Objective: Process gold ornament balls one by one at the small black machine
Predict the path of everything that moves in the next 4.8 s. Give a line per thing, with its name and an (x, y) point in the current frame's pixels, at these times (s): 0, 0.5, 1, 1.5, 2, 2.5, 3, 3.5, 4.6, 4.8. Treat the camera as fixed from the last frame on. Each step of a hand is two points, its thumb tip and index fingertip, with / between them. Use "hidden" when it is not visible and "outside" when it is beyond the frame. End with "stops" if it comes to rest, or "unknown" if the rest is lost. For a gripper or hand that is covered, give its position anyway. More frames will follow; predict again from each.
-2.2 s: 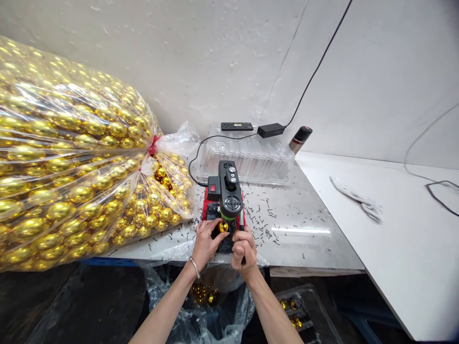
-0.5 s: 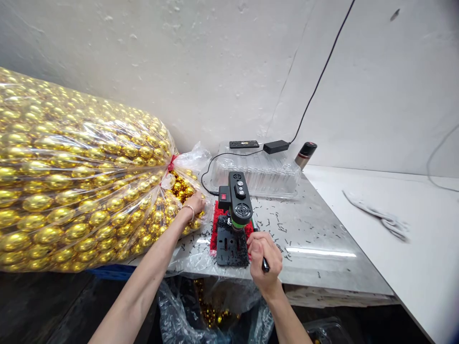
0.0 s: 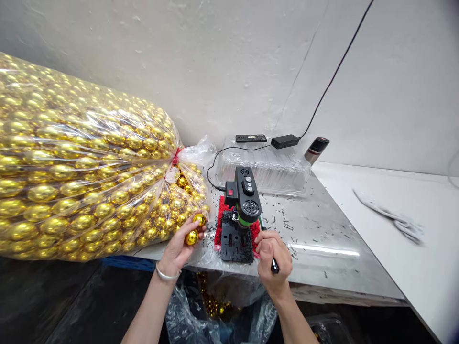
black machine lever handle: (273, 263) (274, 265) (273, 263) (273, 265) (265, 266) (265, 268) (277, 260) (275, 262) (280, 259) (279, 259)
gold ornament ball: (199, 221) (213, 239) (222, 234) (236, 236) (238, 236) (239, 236) (230, 303) hidden hidden hidden
gold ornament ball: (191, 237) (205, 254) (214, 251) hidden hidden hidden (215, 330) (221, 259) (236, 235) (237, 237)
left hand: (200, 222)/(201, 213) (213, 233)/(216, 229) (223, 233)/(223, 228) (241, 238)/(237, 227) (241, 239)/(239, 232) (241, 239)/(239, 231) (230, 290)/(231, 311) (223, 252)/(228, 251) (238, 239)/(236, 228) (238, 242)/(237, 231)
right hand: (265, 244)/(257, 257) (265, 244)/(257, 257) (264, 245)/(256, 257) (263, 245)/(257, 256) (260, 255)/(252, 259) (261, 253)/(252, 259) (266, 240)/(260, 253) stops

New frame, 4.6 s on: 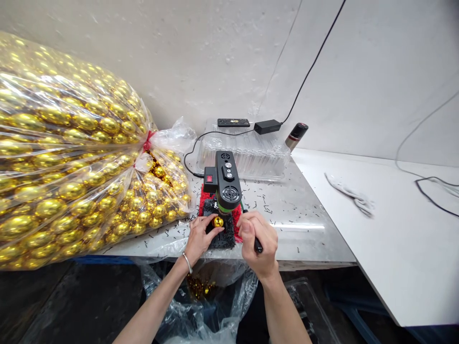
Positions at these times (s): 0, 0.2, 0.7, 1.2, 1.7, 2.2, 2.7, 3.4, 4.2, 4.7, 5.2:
black machine lever handle: (257, 244) (255, 244) (247, 251) (239, 249) (257, 241) (252, 246) (250, 246) (251, 246) (251, 249) (243, 251) (248, 252)
gold ornament ball: (218, 222) (219, 224) (220, 223) (220, 222) (211, 258) hidden hidden hidden hidden hidden hidden
gold ornament ball: hidden hidden hidden hidden hidden hidden hidden (205, 218) (220, 222) stops
left hand: (220, 226)/(218, 216) (220, 229)/(219, 218) (221, 227)/(221, 217) (221, 228)/(220, 218) (217, 265)/(213, 243) (182, 189)/(181, 188) (196, 186)/(194, 180) (210, 220)/(210, 217) (222, 226)/(221, 219) stops
right hand: (244, 225)/(238, 237) (244, 226)/(237, 237) (241, 236)/(233, 243) (236, 242)/(229, 245) (245, 223)/(239, 236) (243, 226)/(237, 240) (243, 228)/(236, 241) (242, 230)/(235, 241) (241, 232)/(235, 242) (238, 242)/(231, 245) (242, 234)/(235, 244)

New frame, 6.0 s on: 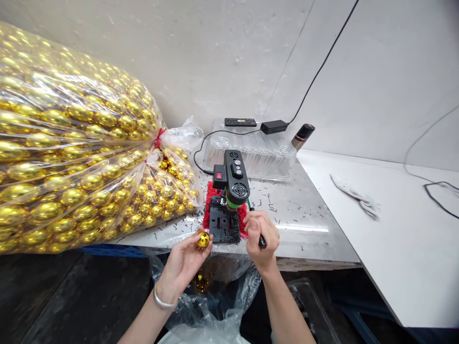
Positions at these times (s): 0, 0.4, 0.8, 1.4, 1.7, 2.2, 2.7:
black machine lever handle: (261, 240) (262, 241) (262, 239) (250, 245) (249, 244) (268, 234) (266, 234)
gold ornament ball: (203, 240) (214, 220) (223, 216) (225, 219) (226, 219) (226, 218) (212, 220)
left hand: (200, 234)/(204, 229) (215, 217)/(214, 215) (227, 219)/(224, 211) (229, 224)/(227, 215) (229, 224)/(227, 215) (227, 223)/(225, 214) (215, 227)/(212, 218)
right hand: (251, 221)/(247, 234) (252, 221)/(246, 233) (252, 222)/(245, 231) (246, 234)/(240, 240) (246, 236)/(238, 240) (254, 218)/(248, 231) (256, 214)/(250, 229)

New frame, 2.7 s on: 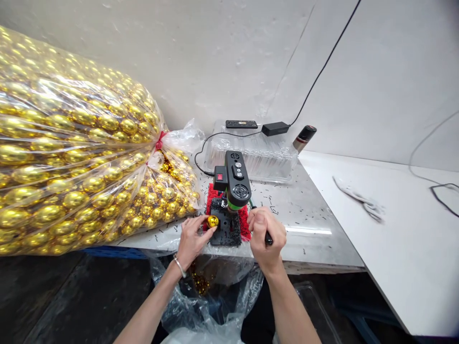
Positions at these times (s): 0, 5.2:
black machine lever handle: (267, 237) (261, 225)
clear plastic bin liner: (207, 299) (231, 321)
left hand: (215, 229)/(213, 220) (198, 233)/(211, 245)
right hand: (256, 216)/(250, 231) (253, 245)/(230, 262)

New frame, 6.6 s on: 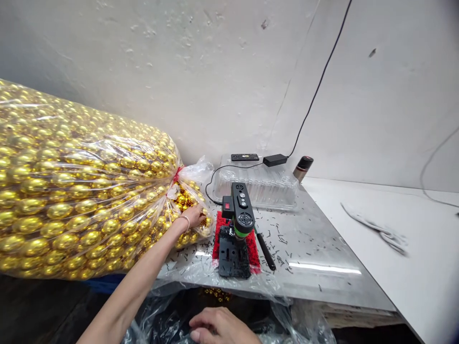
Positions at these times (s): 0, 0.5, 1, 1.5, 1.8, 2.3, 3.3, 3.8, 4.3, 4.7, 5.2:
black machine lever handle: (266, 252) (266, 252) (266, 252) (266, 252) (266, 252) (266, 252) (261, 267) (258, 272) (253, 274) (267, 261) (266, 265)
gold ornament ball: hidden hidden (192, 222) (212, 255) (213, 257) (224, 248) (235, 251) (235, 251) (234, 252) (232, 290) hidden
gold ornament ball: hidden hidden (183, 228) (195, 268) (201, 270) (215, 254) (226, 256) (227, 256) (227, 257) (218, 295) (220, 268)
left hand: (207, 215)/(205, 212) (207, 215)/(206, 213) (197, 227)/(196, 216) (209, 258)/(209, 244) (214, 257)/(216, 250) (228, 250)/(225, 242) (235, 256)/(233, 245) (237, 255)/(235, 245) (237, 256)/(235, 244) (236, 290)/(233, 281) (221, 267)/(222, 259)
right hand: (194, 339)/(187, 329) (190, 340)/(183, 333) (215, 253)/(210, 241) (215, 258)/(214, 248) (219, 260)/(216, 248) (251, 277)/(244, 270) (253, 251)/(248, 256) (251, 258)/(245, 263) (249, 259)/(245, 265) (259, 240)/(253, 254) (257, 244)/(251, 256)

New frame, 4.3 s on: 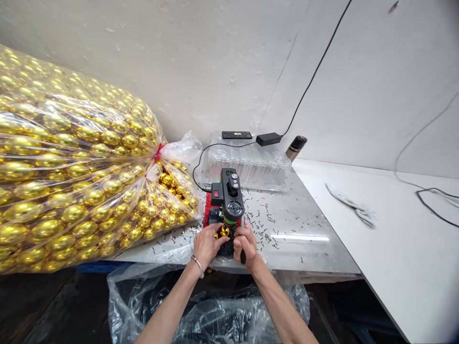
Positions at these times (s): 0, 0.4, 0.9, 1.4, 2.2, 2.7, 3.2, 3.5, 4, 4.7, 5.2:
black machine lever handle: (242, 253) (259, 243) (257, 246) (255, 249) (255, 252) (248, 253) (264, 238) (260, 239) (260, 246) stops
gold ornament ball: (224, 231) (221, 266) hidden hidden hidden hidden hidden hidden hidden hidden hidden
gold ornament ball: (216, 236) (207, 271) (209, 248) (223, 228) (225, 230) (225, 229) (222, 233) (215, 280) hidden hidden hidden
gold ornament ball: hidden hidden hidden hidden hidden hidden hidden hidden hidden (188, 207) (218, 228)
gold ornament ball: hidden hidden hidden hidden hidden hidden hidden hidden hidden (176, 224) (211, 241)
left hand: (226, 234)/(224, 224) (225, 266)/(222, 258) (210, 248)/(211, 239) (226, 233)/(225, 223) (226, 234)/(224, 225) (227, 233)/(224, 225) (226, 239)/(223, 229) (221, 283)/(218, 257) (194, 205)/(193, 205) (185, 207)/(190, 200) (224, 231)/(221, 222)
right hand: (239, 240)/(234, 245) (251, 222)/(244, 236) (249, 226)/(242, 238) (247, 228)/(240, 240) (247, 232)/(241, 244) (244, 238)/(237, 243) (252, 221)/(246, 237) (247, 226)/(244, 226) (252, 236)/(244, 238) (252, 237)/(244, 240) (250, 240)/(243, 240)

